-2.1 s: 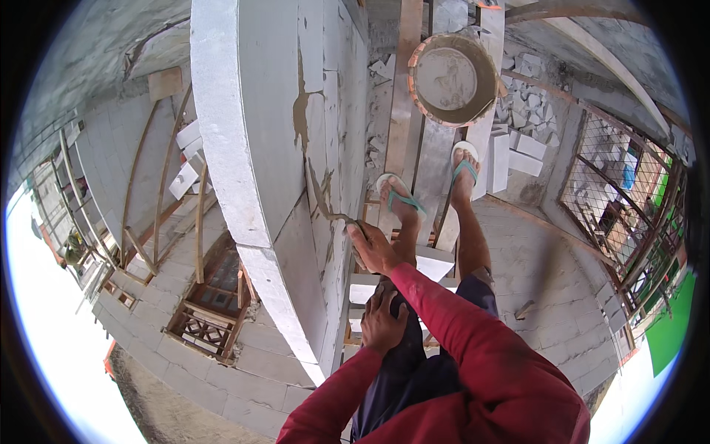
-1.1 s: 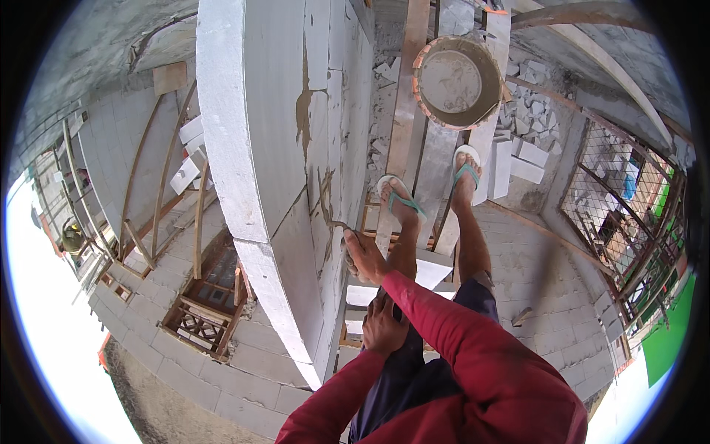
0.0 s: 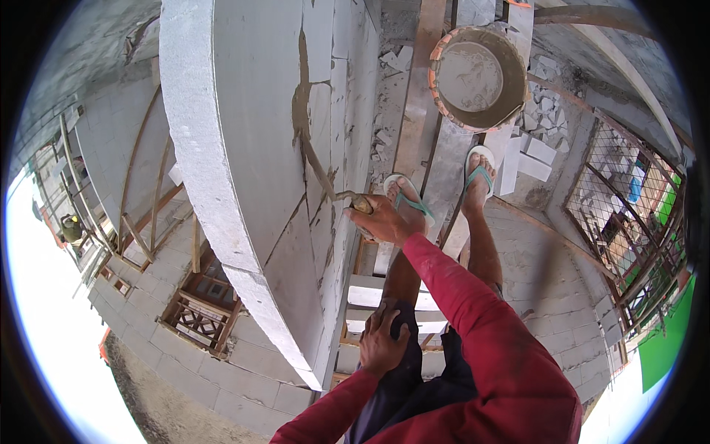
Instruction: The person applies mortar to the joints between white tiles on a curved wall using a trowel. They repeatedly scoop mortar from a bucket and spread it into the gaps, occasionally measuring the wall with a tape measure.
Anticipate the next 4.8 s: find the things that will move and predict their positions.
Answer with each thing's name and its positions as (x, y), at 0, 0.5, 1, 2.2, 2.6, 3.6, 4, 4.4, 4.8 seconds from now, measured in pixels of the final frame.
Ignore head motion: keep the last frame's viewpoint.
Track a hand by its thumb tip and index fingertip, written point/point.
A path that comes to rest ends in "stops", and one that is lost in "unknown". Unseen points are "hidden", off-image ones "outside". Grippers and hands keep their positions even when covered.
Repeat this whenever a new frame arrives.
pointed metal trowel with wooden handle: (327, 185) (334, 189) (331, 233) (493, 103) (515, 119) (259, 31) (258, 27) (252, 30) (242, 21)
left hand: (406, 328)/(396, 311) (412, 331)/(401, 313) (417, 332)/(406, 313) (423, 323)/(411, 308) (418, 320)/(407, 305) (493, 290)/(481, 285) (493, 291)/(482, 286) (487, 293)/(476, 289) (486, 295)/(476, 291)
right hand: (344, 212)/(348, 215) (349, 218)/(350, 217) (356, 257)/(364, 243) (528, 118)/(524, 102) (529, 142)/(525, 126) (219, 3)/(222, 16) (215, 2)/(228, 8) outside/(223, 9) outside

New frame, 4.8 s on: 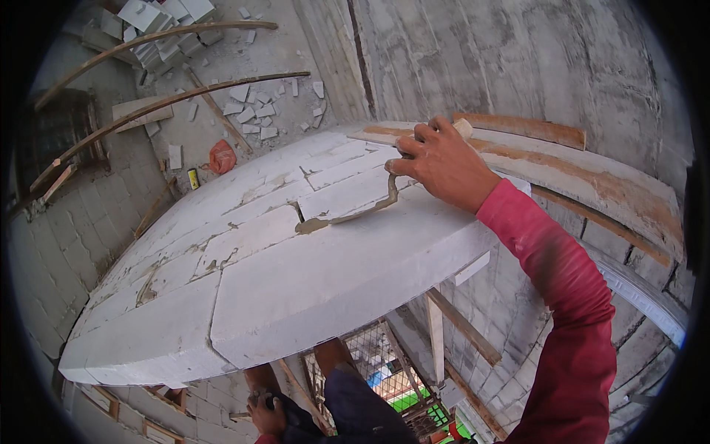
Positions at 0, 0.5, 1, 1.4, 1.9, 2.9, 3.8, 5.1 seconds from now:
pointed metal trowel with wooden handle: (375, 205) (336, 248) (389, 318) (349, 302) (391, 349) (328, 189) (454, 395) (401, 361)
left hand: (278, 402)/(268, 396) (279, 399)/(270, 392) (259, 394)/(250, 385) (252, 395)/(242, 386) (264, 393)/(254, 384) (296, 396)/(284, 391) (267, 395)/(256, 386) (257, 389)/(248, 381)
right hand: (408, 168)/(398, 168) (369, 208)/(357, 205) (417, 328)/(416, 318) (357, 315)/(361, 304) (402, 352)/(399, 340) (343, 158)/(338, 162) (473, 369)/(469, 357) (411, 352)/(415, 342)

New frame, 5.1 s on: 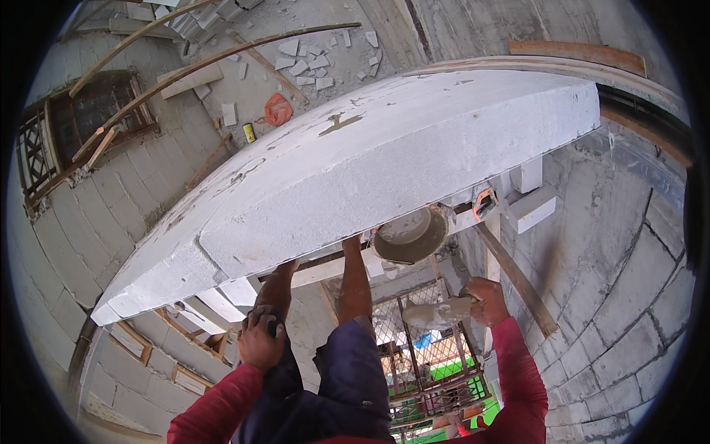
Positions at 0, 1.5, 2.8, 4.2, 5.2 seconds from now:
pointed metal trowel with wooden handle: (447, 312) (393, 99) (356, 99) (330, 139) (474, 194)
left hand: (281, 329)/(273, 320) (324, 340)/(313, 334) (321, 340)/(309, 333) (294, 338)/(285, 329) (302, 332)/(287, 322)
right hand: (461, 303)/(467, 291) (409, 57)/(404, 57) (369, 64)/(370, 68) (348, 98)/(355, 102) (572, 170)/(493, 92)

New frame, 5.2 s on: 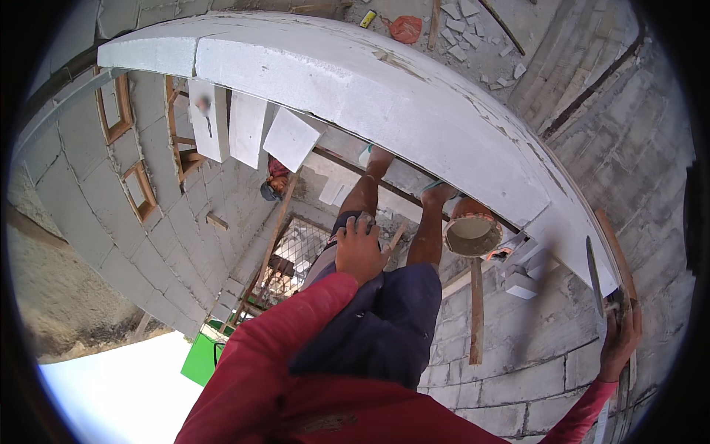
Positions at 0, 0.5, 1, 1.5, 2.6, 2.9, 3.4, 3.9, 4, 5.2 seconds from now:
pointed metal trowel with wooden handle: (597, 291) (475, 264) (450, 248) (512, 343) (597, 232) (598, 245) (601, 252) (467, 272) (454, 248) (596, 270)
left hand: (386, 248)/(374, 228) (367, 237)/(361, 219) (380, 245)/(375, 232) (399, 258)/(393, 243) (398, 259)/(388, 243) (397, 258)/(388, 242) (397, 253)/(390, 239) (387, 244)/(382, 228) (384, 242)/(380, 227) (399, 254)/(391, 240)
right hand: (616, 309)/(623, 286) (475, 282)/(483, 286) (457, 249)/(462, 249) (530, 332)/(538, 326) (619, 238)/(618, 238) (622, 248)/(619, 243) (622, 261)/(623, 256) (474, 291)/(481, 288) (460, 269)/(465, 267) (610, 273)/(619, 266)

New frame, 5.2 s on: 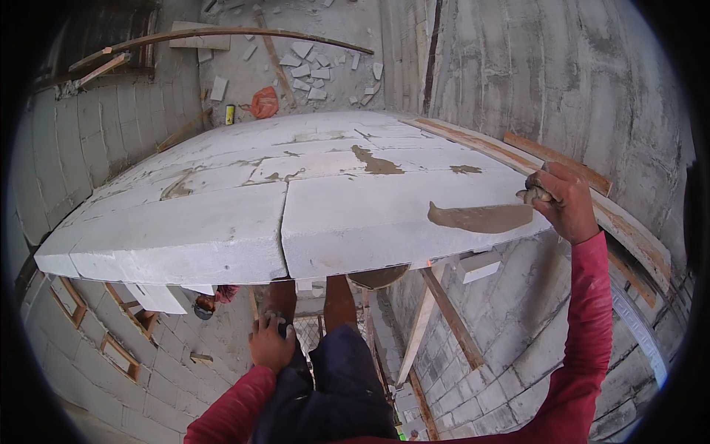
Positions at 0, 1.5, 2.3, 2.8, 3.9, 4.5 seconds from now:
pointed metal trowel with wooden handle: (501, 218) (357, 168) (317, 175) (276, 178) (379, 271) (391, 301)
right hand: (527, 204)/(532, 186) (386, 139)/(390, 139) (354, 145)/(348, 143) (308, 147)/(309, 145) (378, 280)/(384, 278) (402, 309)/(403, 300)

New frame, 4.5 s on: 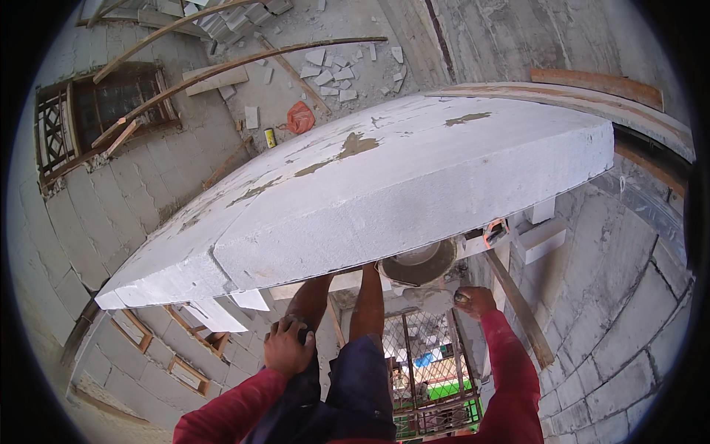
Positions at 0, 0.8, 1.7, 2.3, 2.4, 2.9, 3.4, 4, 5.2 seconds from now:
pointed metal trowel with wooden handle: (442, 297) (459, 120) (415, 125) (443, 120) (465, 120) (497, 105) (322, 170) (397, 130) (452, 129)
left hand: (311, 336)/(302, 326) (333, 342)/(324, 335) (330, 343)/(320, 334) (330, 342)/(321, 334) (330, 343)/(321, 334) (330, 341)/(319, 332) (324, 340)/(316, 331) (321, 340)/(313, 331) (315, 347)/(307, 335)
right hand: (455, 305)/(456, 294) (485, 83)/(482, 73) (443, 77)/(440, 78) (471, 71)/(466, 75) (487, 84)/(482, 88) (525, 66)/(521, 72) (346, 118)/(351, 121) (406, 92)/(411, 95) (467, 97)/(467, 99)

